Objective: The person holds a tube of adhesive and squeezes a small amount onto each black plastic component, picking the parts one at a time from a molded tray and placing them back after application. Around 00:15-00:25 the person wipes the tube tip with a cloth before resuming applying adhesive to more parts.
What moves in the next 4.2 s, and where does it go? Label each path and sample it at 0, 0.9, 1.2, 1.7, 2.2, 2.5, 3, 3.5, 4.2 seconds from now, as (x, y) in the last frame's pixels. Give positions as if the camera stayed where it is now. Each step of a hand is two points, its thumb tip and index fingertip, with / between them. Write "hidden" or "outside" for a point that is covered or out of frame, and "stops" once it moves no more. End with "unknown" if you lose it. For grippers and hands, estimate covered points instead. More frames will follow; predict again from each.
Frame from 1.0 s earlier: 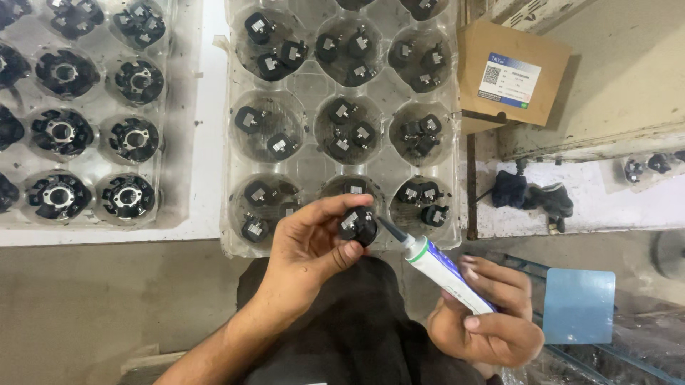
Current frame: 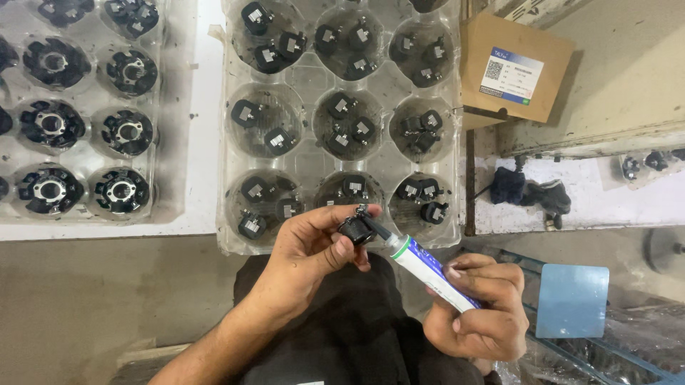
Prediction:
white and blue adhesive tube: (426, 268) (481, 258) (518, 252) (582, 234) (583, 184) (560, 189) (576, 213) (588, 223) (588, 224)
black plastic component with metal tab: (358, 227) (276, 96) (287, 101) (374, 97) stops
black plastic component with metal tab: (408, 190) (408, 190) (408, 190) (416, 189) (425, 187) (483, 188) (528, 201) (528, 204) (523, 204)
left hand: (353, 244)/(371, 212) (289, 109)/(260, 86) (294, 121)/(261, 101) (418, 213)/(428, 179) (438, 203)/(428, 178) (506, 202)/(492, 167) (547, 216)/(542, 182) (541, 220)/(543, 183) (534, 224)/(536, 181)
right hand: (442, 268)/(461, 304) (491, 272)/(518, 299) (532, 266)/(555, 294) (595, 243)/(621, 267) (604, 195)/(622, 204) (569, 199)/(599, 194) (585, 229)/(620, 227) (587, 225)/(644, 237) (598, 223)/(641, 241)

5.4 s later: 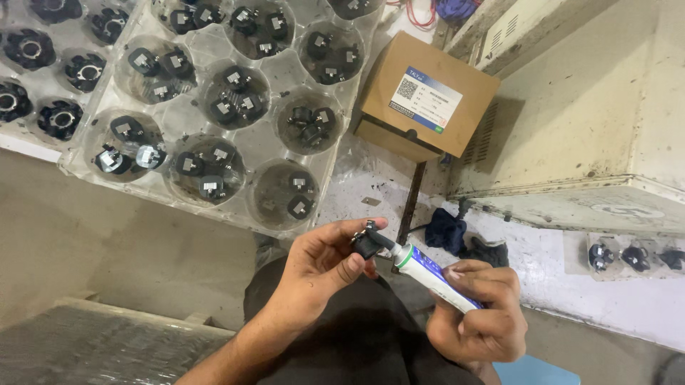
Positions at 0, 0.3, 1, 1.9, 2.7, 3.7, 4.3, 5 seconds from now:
white and blue adhesive tube: (428, 273) (426, 272) (447, 255) (428, 255) (431, 279) (399, 292) (389, 297) (390, 296)
black plastic component with metal tab: (366, 243) (363, 239) (260, 174) (256, 187) hidden (240, 189) stops
black plastic component with metal tab: (300, 206) (300, 206) (300, 206) (300, 206) (292, 213) (310, 260) (308, 258) (309, 250)
left hand: (361, 258)/(372, 222) (355, 253)/(366, 222) (269, 192)/(253, 155) (254, 204)/(254, 173) (278, 219)/(294, 198) (326, 260)/(317, 225) (318, 268)/(323, 223) (325, 266)/(323, 218)
right hand: (438, 275)/(466, 312) (437, 269)/(465, 308) (452, 257)/(486, 293) (430, 259)/(466, 285) (434, 285)/(469, 315) (409, 296)/(446, 324) (413, 296)/(429, 333) (411, 304)/(428, 335)

